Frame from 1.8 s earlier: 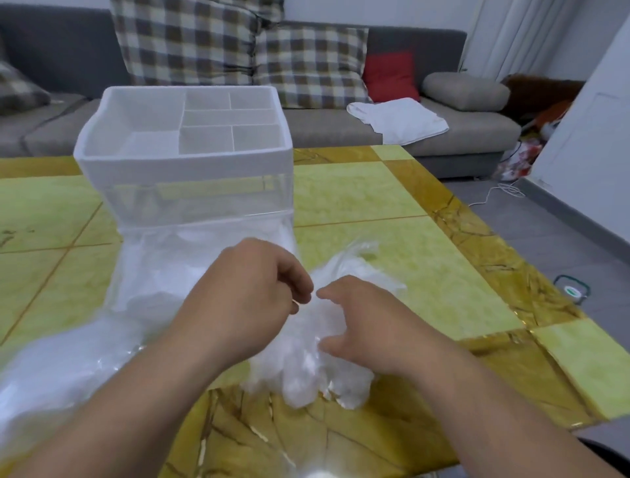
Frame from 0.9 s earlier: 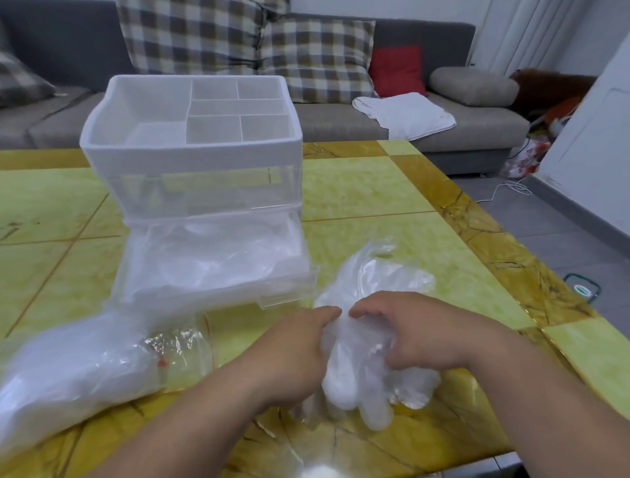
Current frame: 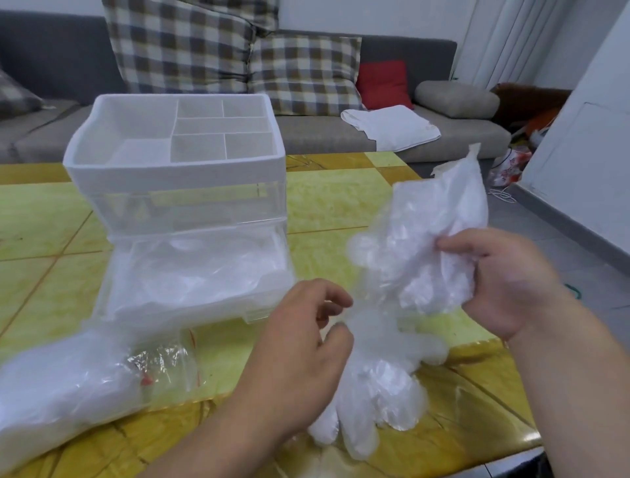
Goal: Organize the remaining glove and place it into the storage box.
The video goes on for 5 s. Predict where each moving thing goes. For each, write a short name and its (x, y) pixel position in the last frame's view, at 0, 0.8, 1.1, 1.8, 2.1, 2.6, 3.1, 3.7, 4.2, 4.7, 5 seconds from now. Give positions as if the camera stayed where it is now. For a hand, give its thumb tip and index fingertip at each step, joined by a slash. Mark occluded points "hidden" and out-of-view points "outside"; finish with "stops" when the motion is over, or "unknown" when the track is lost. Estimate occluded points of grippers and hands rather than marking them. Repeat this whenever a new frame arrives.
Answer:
clear plastic glove: (428, 237) (382, 232) (380, 249) (349, 282) (325, 276) (326, 278) (353, 318) (308, 345) (297, 320) stops
left hand: (342, 321)/(357, 304) (329, 286)/(338, 263) (298, 222)/(317, 246) (340, 299)/(351, 289) (316, 253)/(323, 263) (293, 256)/(315, 265) (220, 221)/(203, 159) (285, 288)/(248, 311) (264, 273)/(269, 278) (267, 272)/(271, 281) (264, 261)/(271, 260)
right hand: (431, 248)/(410, 228) (370, 290)/(355, 255) (380, 282)/(339, 250) (322, 289)/(326, 288) (323, 299)/(313, 263) (362, 279)/(361, 278) (388, 260)/(377, 261) (315, 253)/(325, 198) (321, 269)/(327, 262) (330, 239)/(332, 273) (323, 232)/(326, 266)

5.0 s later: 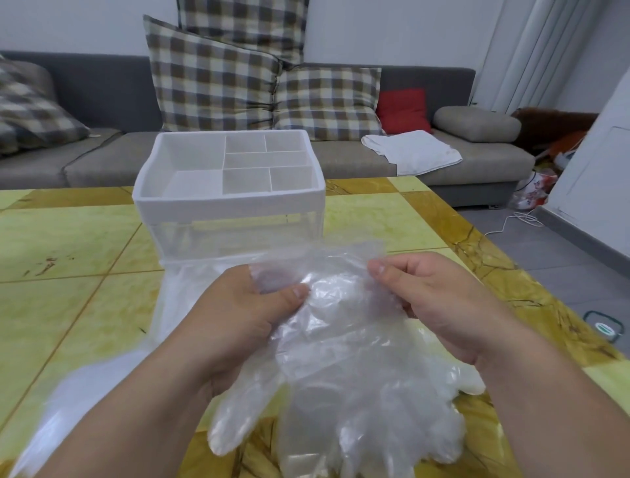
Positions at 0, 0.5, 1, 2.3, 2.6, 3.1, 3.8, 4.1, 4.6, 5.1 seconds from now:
clear plastic glove: (340, 345) (343, 344) (347, 344) (308, 328) (291, 336) (252, 275) (231, 290) (239, 296) (246, 303) (250, 301)
left hand: (311, 289)/(313, 288) (316, 295)/(316, 302) (329, 316)/(327, 316) (295, 289)/(291, 258) (276, 276)/(276, 291) (210, 251)/(206, 266) (178, 271)/(179, 288) (199, 253)/(206, 242) (216, 293)/(242, 268) (257, 314)/(250, 264)
right hand: (365, 262)/(368, 295) (384, 257)/(384, 258) (390, 249)/(391, 249) (353, 283)/(356, 296) (329, 262)/(323, 268) (270, 274)/(272, 287) (246, 310)/(242, 289) (244, 316)/(239, 294) (249, 286)/(273, 309) (254, 318)/(257, 288)

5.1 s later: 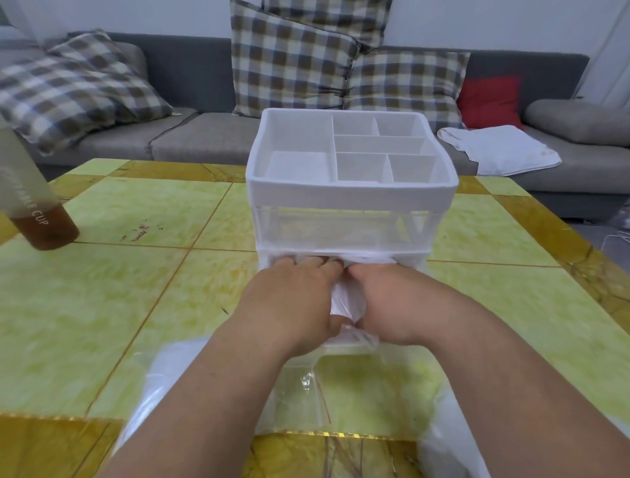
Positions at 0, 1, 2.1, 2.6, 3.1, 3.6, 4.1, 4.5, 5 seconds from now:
clear plastic glove: (345, 301) (359, 292) (361, 293) (366, 301) stops
clear plastic glove: (451, 434) (451, 434) (451, 434) (451, 434) (557, 437) (520, 409) (580, 426) (592, 440) outside
clear plastic glove: outside outside outside outside outside outside outside (531, 447) (510, 435)
left hand: (351, 316)/(344, 259) (311, 298)/(330, 267) (315, 313)/(314, 276) (502, 355)/(504, 364) outside/(506, 384) (510, 393)/(494, 391) (537, 459)/(561, 427) (532, 380)/(522, 369) (473, 375)/(482, 381)
right hand: (348, 321)/(348, 287) (339, 322)/(411, 352) (425, 283)/(397, 280) (574, 361)/(555, 356) (563, 397)/(560, 392) (570, 360)/(561, 370) (556, 334)/(502, 365) (565, 383)/(525, 369) (592, 410)/(572, 375)

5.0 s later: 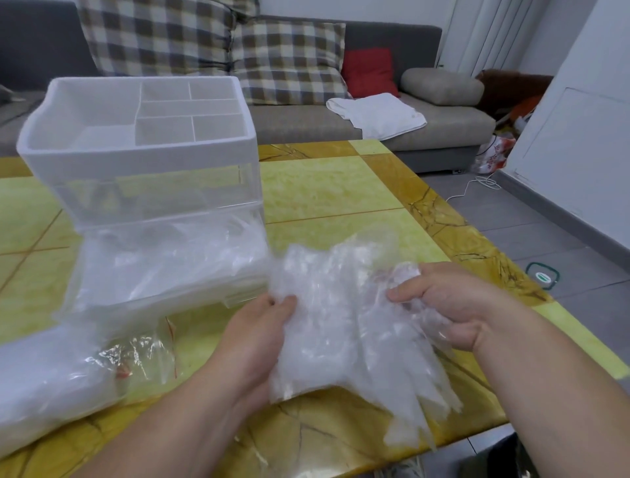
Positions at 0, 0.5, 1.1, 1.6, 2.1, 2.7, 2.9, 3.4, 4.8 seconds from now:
clear plastic glove: (394, 325) (402, 288) (330, 263) (311, 264) (306, 275) (332, 304) (331, 298) (311, 286) (329, 308)
clear plastic glove: (315, 340) (318, 356) (286, 372) stops
left hand: (298, 303)/(308, 306) (317, 307)/(318, 308) (367, 308)/(352, 305) (286, 275)/(299, 280) (275, 275)/(286, 283) (308, 308)/(317, 322) (304, 305)/(319, 311) (291, 274)/(297, 280) (310, 311)/(316, 316)
right hand: (387, 307)/(386, 286) (413, 268)/(407, 247) (365, 246)/(356, 234) (349, 237)/(330, 239) (392, 232)/(385, 231) (379, 231)/(385, 232) (389, 217)/(392, 217) (451, 171)/(446, 190) (339, 258)/(342, 246)

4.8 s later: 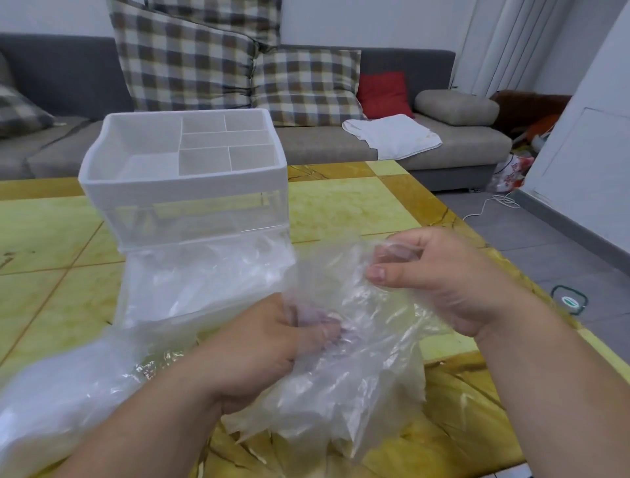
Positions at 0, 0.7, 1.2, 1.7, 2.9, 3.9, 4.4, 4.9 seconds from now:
clear plastic glove: (354, 330) (336, 333) (310, 272) (309, 275) (235, 276) (281, 279) (293, 270) (289, 269)
clear plastic glove: (327, 396) (327, 396) (327, 396) (327, 396) (321, 373) (351, 359) (386, 343) (351, 328)
left hand: (339, 334)/(345, 339) (302, 255)/(322, 286) (274, 236)/(298, 246) (279, 232)/(304, 244) (197, 212)/(212, 227) (251, 235)/(271, 251) (296, 256)/(318, 264) (297, 283)/(298, 276)
right hand: (370, 284)/(371, 271) (355, 290)/(365, 280) (380, 285)/(369, 263) (353, 297)/(347, 268) (364, 353)/(368, 337) unknown

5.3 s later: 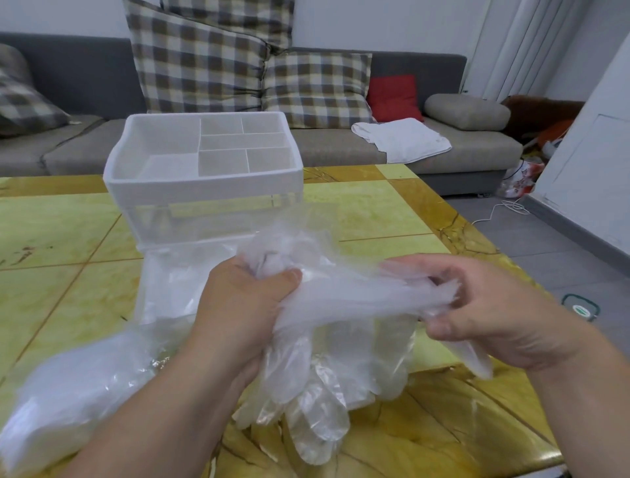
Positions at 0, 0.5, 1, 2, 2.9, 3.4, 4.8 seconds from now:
clear plastic glove: (295, 261) (302, 256) (336, 255) (326, 242) (330, 249) (329, 268) (333, 312)
clear plastic glove: (354, 315) (356, 315) (365, 329) (350, 311) (349, 303) (353, 312) (373, 317)
left hand: (302, 271)/(299, 266) (297, 264)/(303, 256) (308, 276)/(314, 268) (302, 270)/(301, 263) (316, 283)/(322, 277) (335, 274)/(333, 267) (317, 267)/(338, 278)
right hand: (435, 352)/(376, 278) (431, 308)/(375, 267) (399, 250)/(392, 267) (434, 331)/(397, 271) (402, 269)/(384, 263) (407, 262)/(388, 253) (404, 271)/(406, 277)

